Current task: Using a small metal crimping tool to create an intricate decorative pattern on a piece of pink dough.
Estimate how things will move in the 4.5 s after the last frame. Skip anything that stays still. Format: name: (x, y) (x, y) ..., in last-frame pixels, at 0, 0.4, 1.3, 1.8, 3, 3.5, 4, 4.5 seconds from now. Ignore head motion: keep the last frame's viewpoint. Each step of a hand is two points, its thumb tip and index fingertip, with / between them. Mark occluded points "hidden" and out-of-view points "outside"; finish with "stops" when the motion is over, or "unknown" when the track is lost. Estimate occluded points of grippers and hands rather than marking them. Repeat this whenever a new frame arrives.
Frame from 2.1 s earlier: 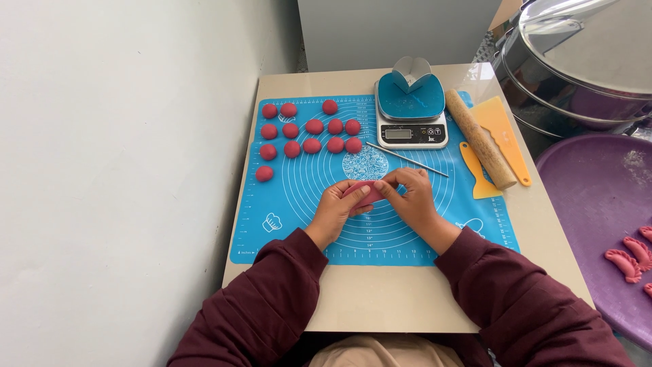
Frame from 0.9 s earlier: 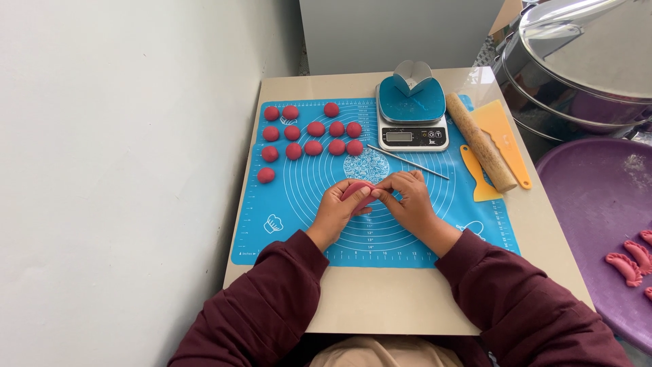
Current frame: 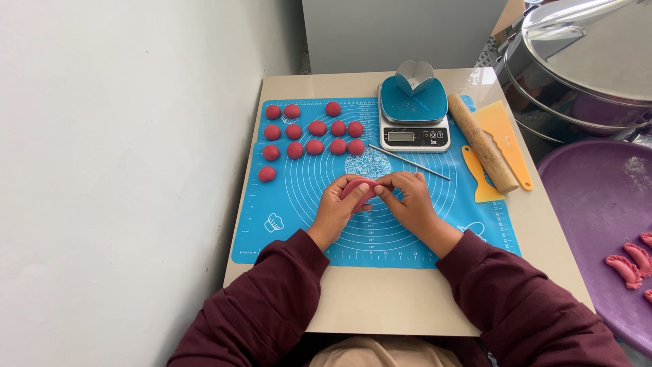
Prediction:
folded pink dough dumpling: (360, 192) (361, 194) (362, 197) (363, 196) (368, 200) (371, 198) (370, 198) (370, 191)
left hand: (367, 186)/(369, 179) (367, 185)/(371, 180) (371, 189)/(375, 187) (373, 195)/(374, 180) (381, 210)/(377, 180) (384, 212)/(381, 187) (382, 210)/(376, 191) (377, 199)/(369, 185)

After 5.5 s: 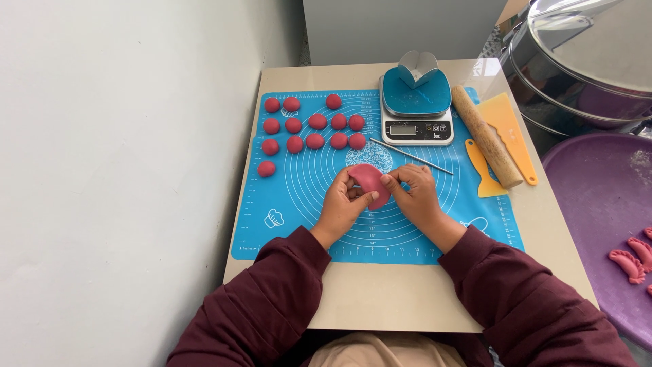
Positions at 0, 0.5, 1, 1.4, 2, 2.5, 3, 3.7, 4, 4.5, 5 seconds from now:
folded pink dough dumpling: (371, 185) (375, 188) (377, 185) (371, 178) (381, 192) (383, 198) stops
left hand: (380, 195)/(368, 168) (382, 191)/(380, 180) (378, 188)/(377, 180) (367, 176)/(370, 168) (386, 199)/(385, 187) (388, 203)/(387, 191) stops
right hand: (383, 172)/(384, 184) (382, 175)/(383, 183) (391, 168)/(383, 178) (399, 162)/(383, 162) (382, 177)/(383, 183) (385, 174)/(385, 181) (382, 176)/(380, 181) (387, 175)/(381, 182) (385, 178)/(383, 187) (386, 176)/(384, 185) (390, 173)/(383, 182)

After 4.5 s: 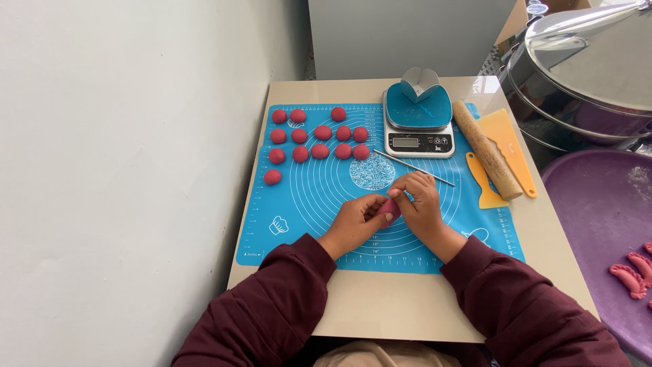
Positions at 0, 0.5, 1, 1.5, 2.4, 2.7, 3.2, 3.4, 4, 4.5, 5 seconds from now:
folded pink dough dumpling: (389, 209) (390, 207) (390, 206) (387, 206) (384, 202) (384, 201) (382, 199) (382, 201) (380, 200) (376, 196) (376, 189)
left hand: (393, 214)/(393, 204) (393, 215)/(393, 204) (393, 213)/(392, 206) (390, 206)/(390, 201) (389, 203)/(386, 197) (388, 201)/(386, 195) (388, 202)/(387, 192) (389, 204)/(387, 194) (378, 195)/(380, 191) (369, 188)/(377, 184) (364, 182)/(373, 175)
right hand: (390, 186)/(388, 194) (393, 182)/(386, 191) (394, 185)/(385, 192) (387, 183)/(385, 187) (390, 181)/(384, 189) (394, 179)/(384, 187) (393, 181)/(385, 189) (389, 182)/(388, 193) (389, 183)/(386, 192) (389, 182)/(384, 188) (377, 195)/(379, 184)

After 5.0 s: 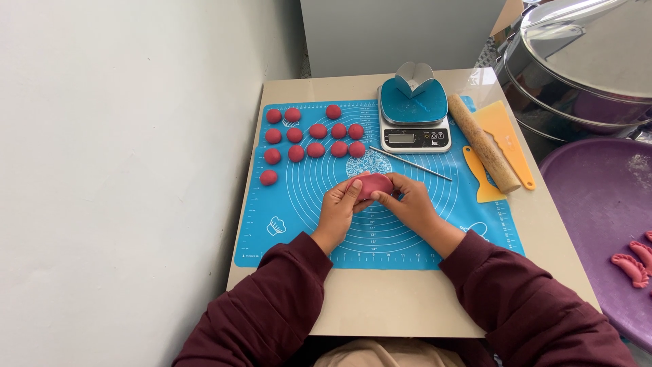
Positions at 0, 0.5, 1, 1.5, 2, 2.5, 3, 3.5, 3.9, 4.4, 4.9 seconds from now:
folded pink dough dumpling: (372, 187) (378, 189) (374, 189) (375, 191) (370, 194) (371, 198) (369, 202) stops
left hand: (359, 180)/(369, 172) (367, 185)/(370, 176) (366, 186)/(365, 170) (370, 187)/(372, 182) (370, 190)/(366, 174) (371, 188)/(368, 177) (363, 185)/(369, 183) stops
right hand: (374, 192)/(375, 181) (376, 200)/(379, 184) (371, 197)/(373, 185) (374, 193)/(378, 182) (367, 201)/(372, 187) (365, 202)/(371, 191) (360, 208)/(363, 198) stops

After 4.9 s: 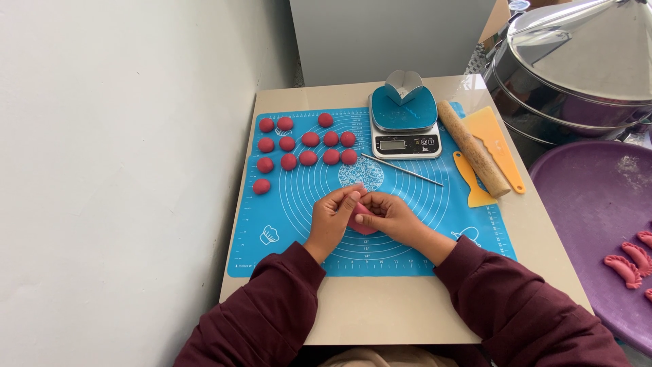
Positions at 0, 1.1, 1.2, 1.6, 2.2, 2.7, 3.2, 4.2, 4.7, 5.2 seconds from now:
folded pink dough dumpling: (360, 212) (360, 207) (360, 209) (359, 208) (360, 206) stops
right hand: (353, 219)/(352, 208) (356, 211)/(355, 200) (356, 213)/(354, 201) (355, 214)/(353, 203) (357, 211)/(355, 202) (359, 208)/(358, 196) (360, 204)/(360, 194) (360, 200)/(360, 191) (357, 204)/(357, 195) (361, 199)/(360, 193)

